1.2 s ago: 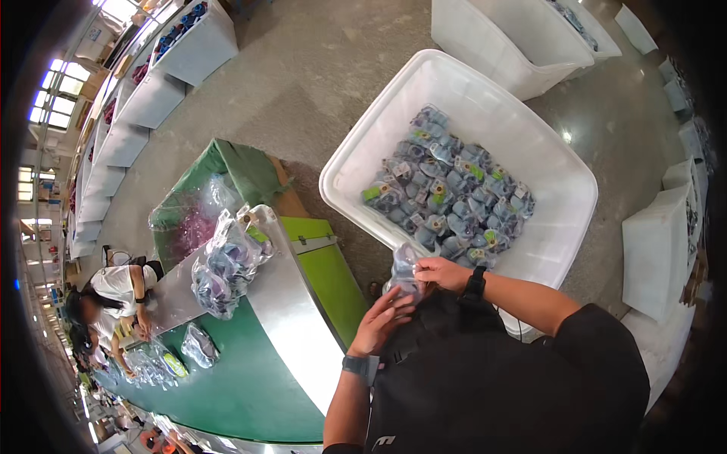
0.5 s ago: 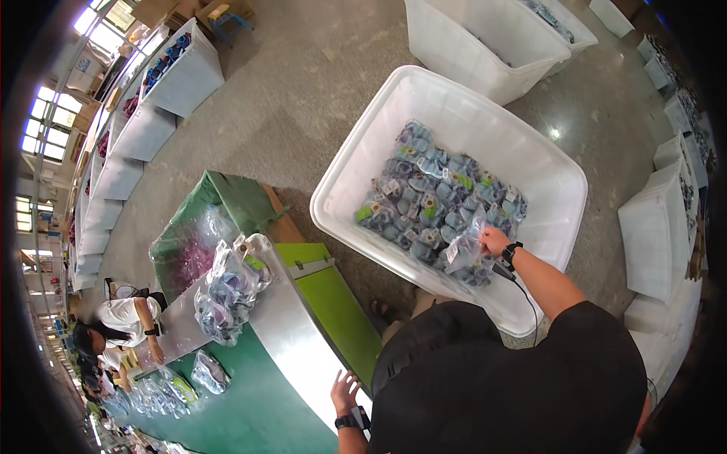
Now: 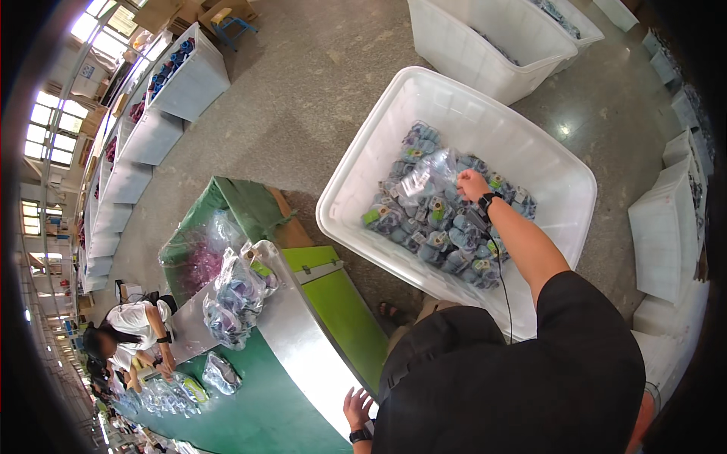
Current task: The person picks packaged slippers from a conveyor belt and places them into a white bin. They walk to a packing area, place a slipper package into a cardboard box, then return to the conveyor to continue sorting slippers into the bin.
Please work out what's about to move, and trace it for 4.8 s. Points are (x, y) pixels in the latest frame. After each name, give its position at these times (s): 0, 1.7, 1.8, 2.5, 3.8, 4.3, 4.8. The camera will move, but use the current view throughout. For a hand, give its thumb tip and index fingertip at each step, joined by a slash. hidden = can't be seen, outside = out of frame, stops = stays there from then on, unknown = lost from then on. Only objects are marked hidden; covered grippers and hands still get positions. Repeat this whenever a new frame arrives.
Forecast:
bagged pair of light blue-purple slippers: (222, 373) (222, 373) (222, 373) (236, 366) (278, 364) (349, 348) (414, 284)
left hand: (355, 395)/(351, 387) (273, 377)/(272, 375) (269, 376)/(266, 375) (247, 363)/(246, 372) (293, 372)/(277, 367) (344, 352)/(324, 314) (358, 344)/(345, 329)
right hand: (459, 180)/(460, 180) (435, 244)/(436, 240) (435, 246)/(436, 241) (467, 268)/(470, 262) (444, 287)/(443, 283) (368, 325)/(361, 306) (434, 276)/(429, 263)

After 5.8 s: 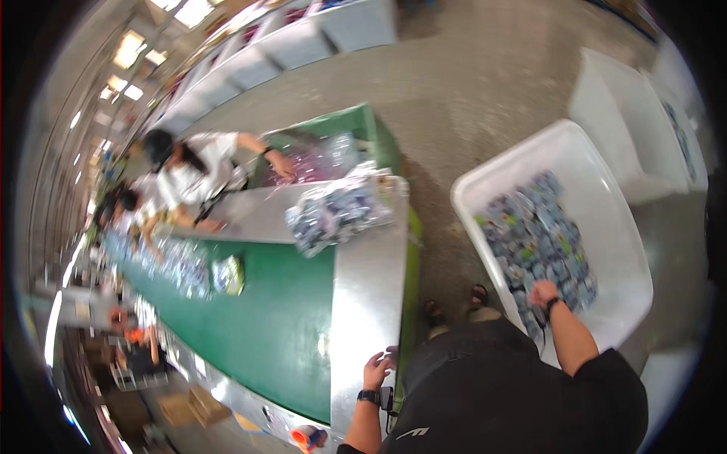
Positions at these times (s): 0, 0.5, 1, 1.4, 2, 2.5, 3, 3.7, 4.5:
bagged pair of blue and lime-green slippers: (227, 275) (227, 275) (227, 275) (227, 275) (238, 274) (249, 275) (277, 295) (322, 278) (592, 414)
left hand: (388, 358)/(383, 353) (374, 346)/(373, 341) (355, 334)/(357, 331) (287, 297)/(284, 295) (267, 277)/(249, 275) (252, 279)/(234, 286) (282, 309)/(266, 305) (325, 292)/(307, 272) (582, 414)/(592, 388)
right hand: (535, 283)/(534, 288) (529, 283)/(528, 282) (527, 276)/(527, 275) (530, 280)/(530, 278) (527, 305)/(528, 302) (519, 312)/(521, 307) (520, 318)/(521, 315) (499, 323)/(502, 319) (576, 423)/(587, 414)

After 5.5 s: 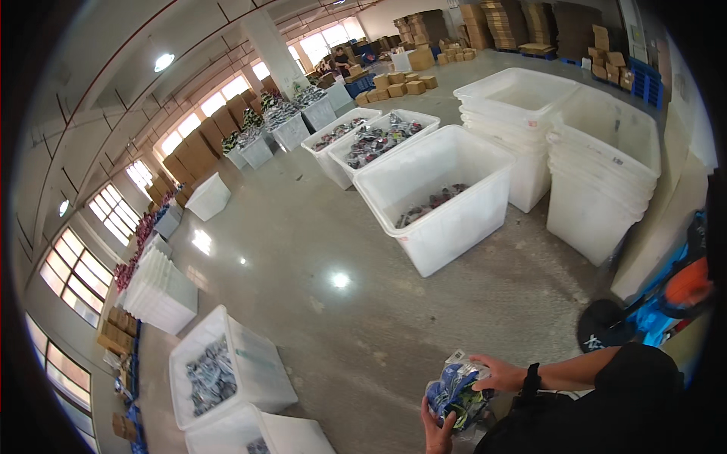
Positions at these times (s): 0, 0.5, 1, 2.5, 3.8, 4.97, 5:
bagged pair of blue and lime-green slippers: (458, 392) (307, 307) (263, 250) (291, 146) (324, 105) (346, 86) (347, 85)
left hand: (457, 413)/(432, 393) (306, 328)/(292, 312) (256, 261)/(260, 260) (261, 189)/(261, 194) (286, 137)/(287, 140) (314, 108)/(315, 111) (315, 107)/(316, 110)
right hand: (474, 386)/(472, 362) (311, 298)/(315, 296) (262, 233)/(266, 241) (294, 142)/(297, 143) (325, 104)/(326, 105) (347, 86)/(347, 87) (348, 85)/(347, 86)

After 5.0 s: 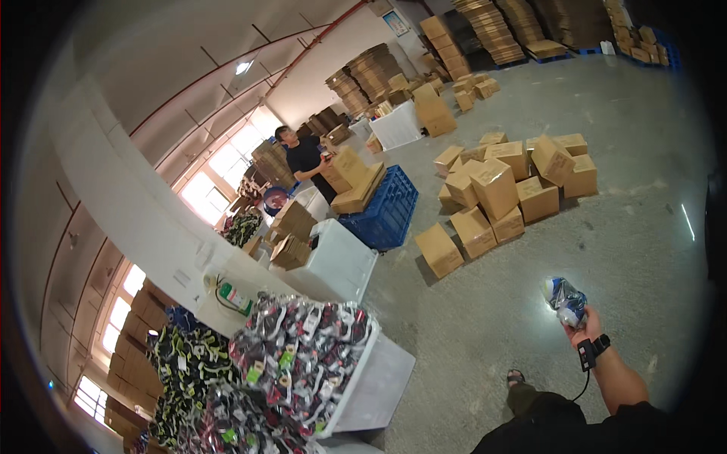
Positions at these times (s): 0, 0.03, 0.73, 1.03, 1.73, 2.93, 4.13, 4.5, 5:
bagged pair of blue and lime-green slippers: (566, 301) (560, 294) (433, 211) (416, 198) (369, 193) (342, 191) (284, 206) (273, 209) (263, 221)
left hand: (404, 448)/(405, 446) (403, 443)/(405, 441) (387, 343)/(386, 341) (361, 291)/(361, 291) (344, 284)/(342, 286) (324, 269)/(323, 272) (329, 279)/(328, 285) (326, 275)/(325, 281) (336, 274)/(335, 280)
right hand: (586, 302)/(571, 307) (580, 295)/(566, 299) (448, 206)/(441, 212) (428, 195)/(421, 199) (378, 189)/(376, 195) (348, 187)/(345, 192) (288, 196)/(286, 201) (273, 202)/(273, 204) (262, 216)/(264, 219)

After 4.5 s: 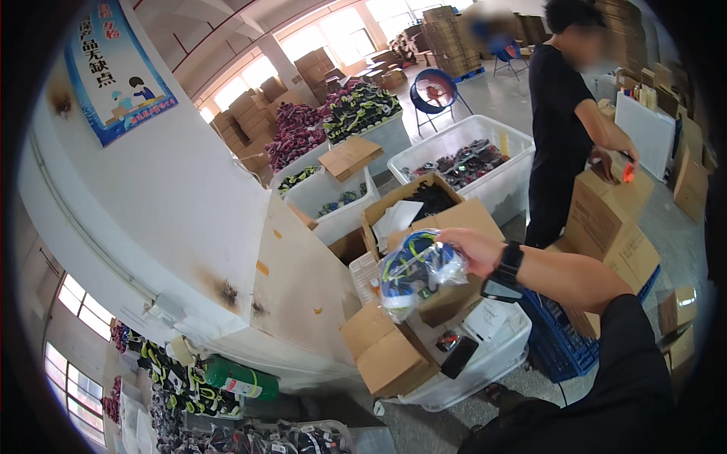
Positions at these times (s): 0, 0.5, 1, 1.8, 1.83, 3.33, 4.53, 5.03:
bagged pair of blue and lime-green slippers: (420, 269) (375, 235) (382, 262) (384, 284) (393, 292) hidden hidden hidden
right hand: (437, 236)/(431, 243) (380, 213)/(381, 223) (382, 235)/(385, 245) (378, 245)/(382, 254) (382, 259)/(385, 268) (356, 256)/(337, 270) unknown

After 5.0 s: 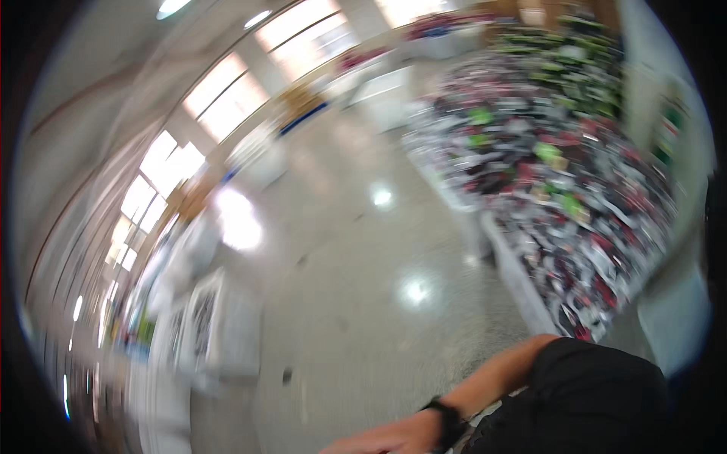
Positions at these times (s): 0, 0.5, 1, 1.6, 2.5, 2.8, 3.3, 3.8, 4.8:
left hand: outside (355, 323)/(356, 322) (345, 276)/(348, 277) (313, 236)/(317, 238) (265, 218)/(267, 221) (249, 220)/(250, 223) (237, 248)/(239, 249) (218, 260)/(220, 262) (185, 297)/(187, 299)
right hand: outside (499, 358)/(507, 355) (441, 327)/(447, 330) (381, 303)/(382, 311) (288, 179)/(292, 178) (306, 192)/(309, 194) (264, 189)/(265, 190) (230, 214)/(231, 215) (182, 267)/(183, 267)

